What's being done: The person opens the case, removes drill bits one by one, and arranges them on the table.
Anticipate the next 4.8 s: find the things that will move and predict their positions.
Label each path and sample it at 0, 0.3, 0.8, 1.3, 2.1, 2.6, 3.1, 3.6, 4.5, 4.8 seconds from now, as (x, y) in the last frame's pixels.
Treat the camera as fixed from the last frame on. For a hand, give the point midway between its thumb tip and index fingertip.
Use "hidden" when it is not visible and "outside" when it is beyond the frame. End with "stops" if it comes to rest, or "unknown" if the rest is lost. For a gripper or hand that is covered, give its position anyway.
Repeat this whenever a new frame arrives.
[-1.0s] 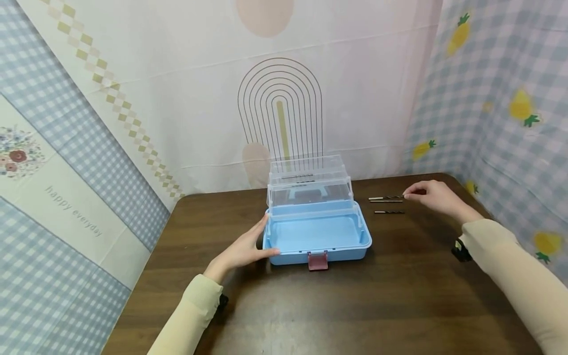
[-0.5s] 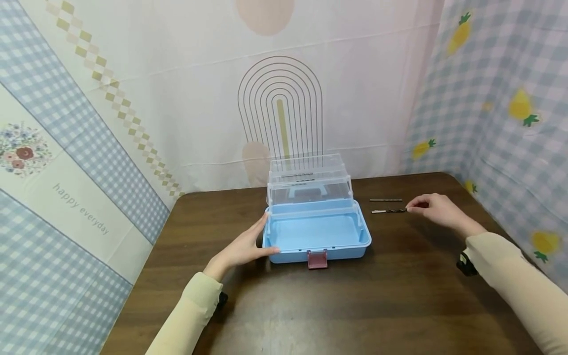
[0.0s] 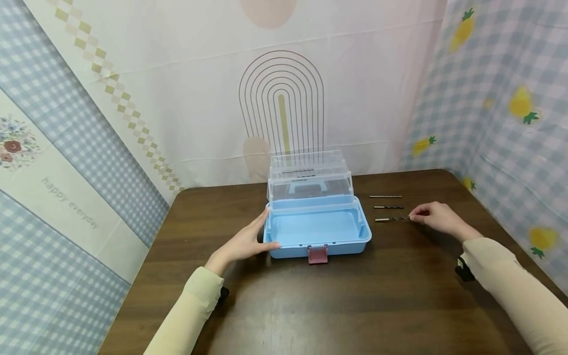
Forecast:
right hand: (411, 217) (411, 218) (407, 218) (409, 217) (410, 218) (413, 206) (405, 173) (367, 157) (333, 162) (328, 169)

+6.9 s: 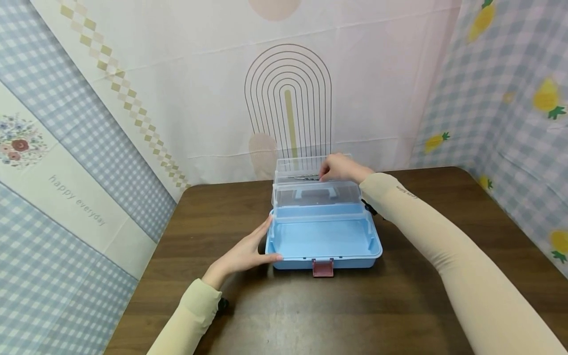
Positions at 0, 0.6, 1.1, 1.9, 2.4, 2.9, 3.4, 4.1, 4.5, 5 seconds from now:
slim black twist drill bit: (308, 178) (309, 175) (311, 170) (338, 152) (360, 144) (377, 146) (385, 164) (388, 182) (390, 187) (393, 187)
right hand: (322, 180) (325, 176) (325, 169) (353, 152) (376, 145) (392, 148) (399, 163) (403, 179) (405, 183) (408, 185)

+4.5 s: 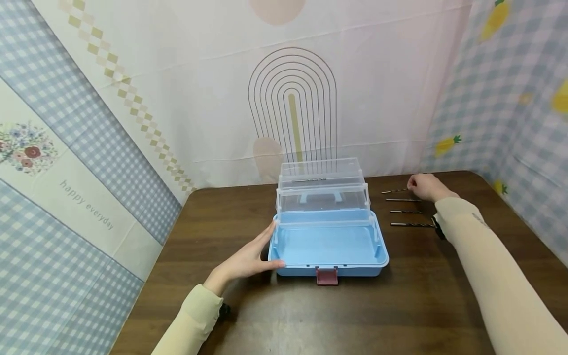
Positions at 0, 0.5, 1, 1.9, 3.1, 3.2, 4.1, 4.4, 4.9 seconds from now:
right hand: (411, 187) (415, 190) (413, 190) (412, 190) (413, 184) (414, 181) (380, 155) (363, 154) (347, 159)

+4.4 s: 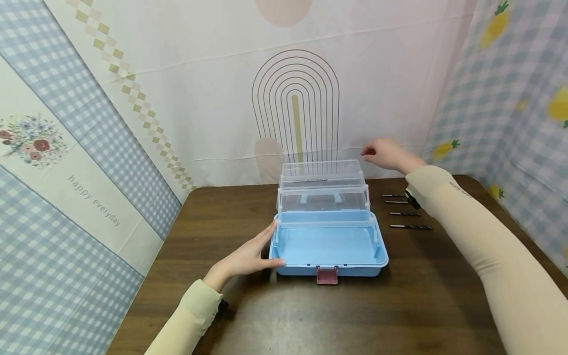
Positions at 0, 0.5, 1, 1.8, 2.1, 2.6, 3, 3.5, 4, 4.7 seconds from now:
long thin silver drill bit: (311, 180) (311, 180) (311, 180) (311, 180) (311, 180) (309, 185) (309, 185) (309, 186) (313, 185) (323, 177)
right hand: (364, 156) (348, 160) (336, 173) (325, 188) (323, 187) (323, 188) (323, 189) (324, 189) (332, 185) (343, 176)

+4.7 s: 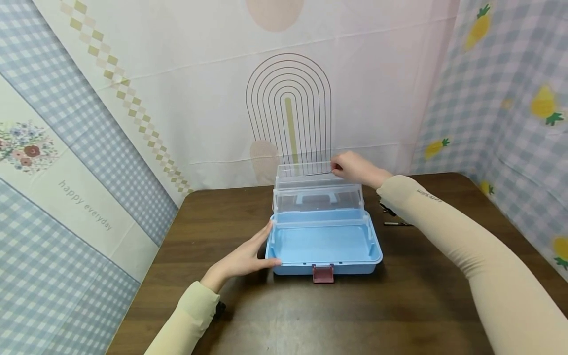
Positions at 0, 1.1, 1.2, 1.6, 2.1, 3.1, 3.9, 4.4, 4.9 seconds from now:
long thin silver drill bit: (318, 174) (363, 168) (371, 167) (389, 175) (398, 195) (407, 228) (410, 235) stops
right hand: (337, 171) (381, 167) (387, 167) (407, 176) (417, 196) (424, 228) (425, 235) (424, 237) (429, 235)

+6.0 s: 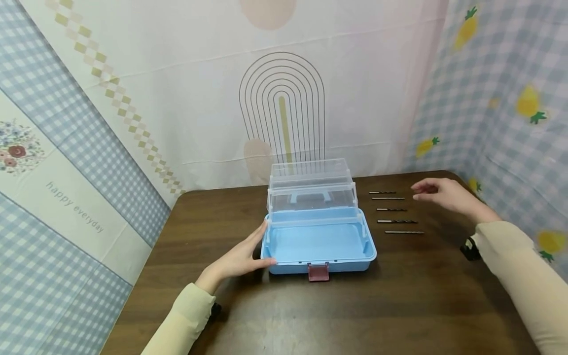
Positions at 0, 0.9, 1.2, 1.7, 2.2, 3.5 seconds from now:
right hand: (414, 193) (364, 156) (351, 158) (331, 170) (322, 177) (306, 185)

